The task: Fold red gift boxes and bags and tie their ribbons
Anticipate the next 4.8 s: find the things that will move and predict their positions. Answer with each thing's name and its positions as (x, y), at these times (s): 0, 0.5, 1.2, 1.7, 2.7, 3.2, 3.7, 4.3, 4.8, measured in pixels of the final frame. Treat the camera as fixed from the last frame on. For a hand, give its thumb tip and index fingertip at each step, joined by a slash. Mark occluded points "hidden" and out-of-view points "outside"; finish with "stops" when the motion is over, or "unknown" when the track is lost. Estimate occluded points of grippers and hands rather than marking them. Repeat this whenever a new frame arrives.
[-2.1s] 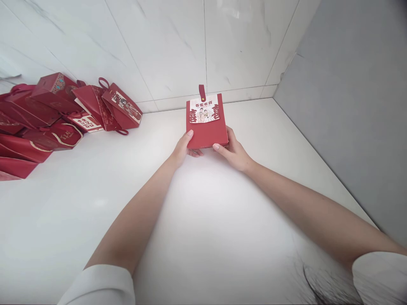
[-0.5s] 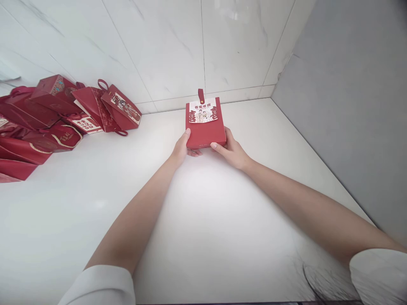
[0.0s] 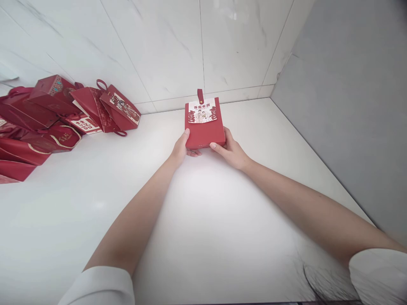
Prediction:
red gift box with white couple label: (205, 125) (206, 119) (206, 140) (209, 142) (208, 140) (204, 138) (207, 132) (200, 132) (200, 125)
left hand: (188, 126)/(200, 135) (196, 137)/(190, 124) (206, 148)/(195, 122) (207, 153)/(193, 124) (205, 149)/(194, 125) (202, 147)/(195, 128) unknown
right hand: (211, 144)/(215, 125) (212, 144)/(215, 123) (210, 153)/(220, 120) (209, 155)/(220, 121) (209, 152)/(219, 123) (209, 150)/(217, 124) (212, 145)/(224, 120) (208, 153)/(215, 125) (208, 150)/(216, 128)

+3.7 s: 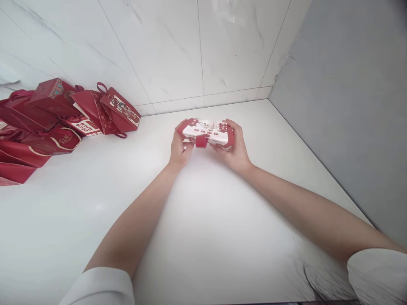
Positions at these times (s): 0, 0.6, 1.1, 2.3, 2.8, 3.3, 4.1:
red gift box with white couple label: (206, 134) (199, 134) (199, 127) (200, 125) (203, 125) (206, 122) (206, 125)
right hand: (210, 146)/(223, 122) (207, 154)/(214, 127) (207, 151)/(215, 130) (207, 152)/(215, 132) (210, 147)/(216, 129) (213, 142)/(217, 130) (211, 145)/(216, 135)

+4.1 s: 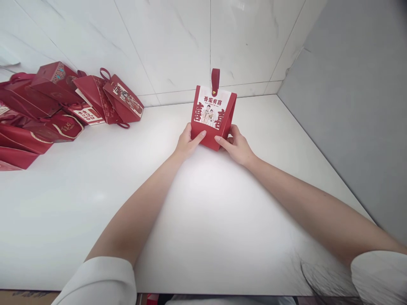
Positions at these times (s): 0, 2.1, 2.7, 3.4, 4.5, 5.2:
red gift box with white couple label: (212, 117) (207, 127) (206, 127) (220, 118) (217, 120) (217, 119)
left hand: (205, 132)/(201, 124) (185, 126)/(203, 127) (199, 133)/(209, 121) (204, 139)/(209, 120) (205, 134)/(207, 124) (205, 133)/(206, 120)
right hand: (216, 138)/(221, 129) (229, 127)/(215, 129) (214, 146)/(218, 117) (241, 116)/(222, 120) (231, 122)/(216, 123) (231, 122)/(217, 122)

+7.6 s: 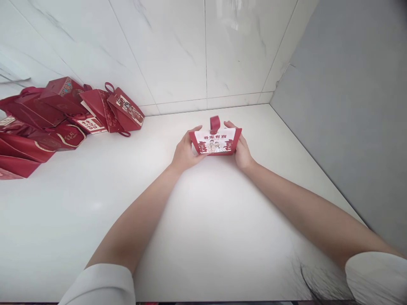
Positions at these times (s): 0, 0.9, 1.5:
red gift box with white couple label: (216, 141) (203, 138) (193, 142)
left hand: (210, 153)/(200, 127) (193, 139)/(185, 119) (198, 118)/(191, 122)
right hand: (231, 132)/(222, 124) (224, 146)/(218, 141) (216, 161)/(207, 164)

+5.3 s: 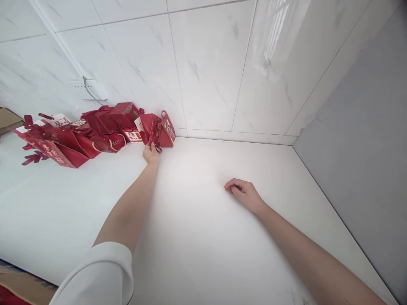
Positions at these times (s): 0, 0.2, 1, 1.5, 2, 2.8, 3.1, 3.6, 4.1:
red floral gift box with gold characters: (151, 130) (160, 139) (210, 185) (217, 191) (217, 192) (219, 177) (221, 171) (222, 166) (223, 161)
left hand: (153, 144)/(155, 144) (146, 144)/(151, 145) (200, 165)/(212, 153) (219, 176)/(210, 186) (219, 169)/(214, 180) (216, 173)/(215, 169) (212, 167)/(213, 166) (208, 165)/(204, 163) (210, 160)/(214, 168)
right hand: (235, 190)/(227, 191) (235, 190)/(227, 191) (228, 196)/(226, 171) (222, 203)/(217, 189) (222, 203)/(218, 189) (224, 188)/(225, 172) (226, 179)/(228, 170) (231, 171)/(234, 164) (234, 171)/(239, 161)

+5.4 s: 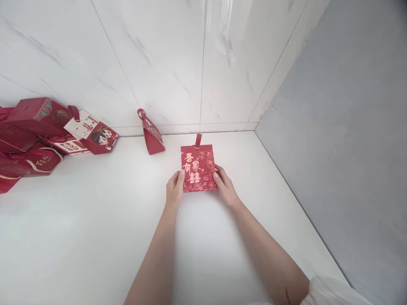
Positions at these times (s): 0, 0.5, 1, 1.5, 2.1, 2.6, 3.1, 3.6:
red floral gift box with gold characters: (198, 169) (205, 167) (203, 167) (201, 168) (209, 164) (203, 166) (204, 167) (202, 162)
left hand: (183, 170)/(188, 178) (195, 179)/(194, 178) (192, 176)/(191, 182) (189, 172)/(191, 178) (189, 174)/(190, 169) (192, 174)/(191, 169) (195, 174)/(192, 169) (191, 174)/(185, 161)
right hand: (214, 173)/(211, 164) (224, 167)/(222, 162) (220, 168)/(216, 164) (218, 169)/(214, 166) (226, 168)/(226, 159) (218, 170)/(214, 162) (217, 171)/(214, 165) (215, 175)/(207, 163)

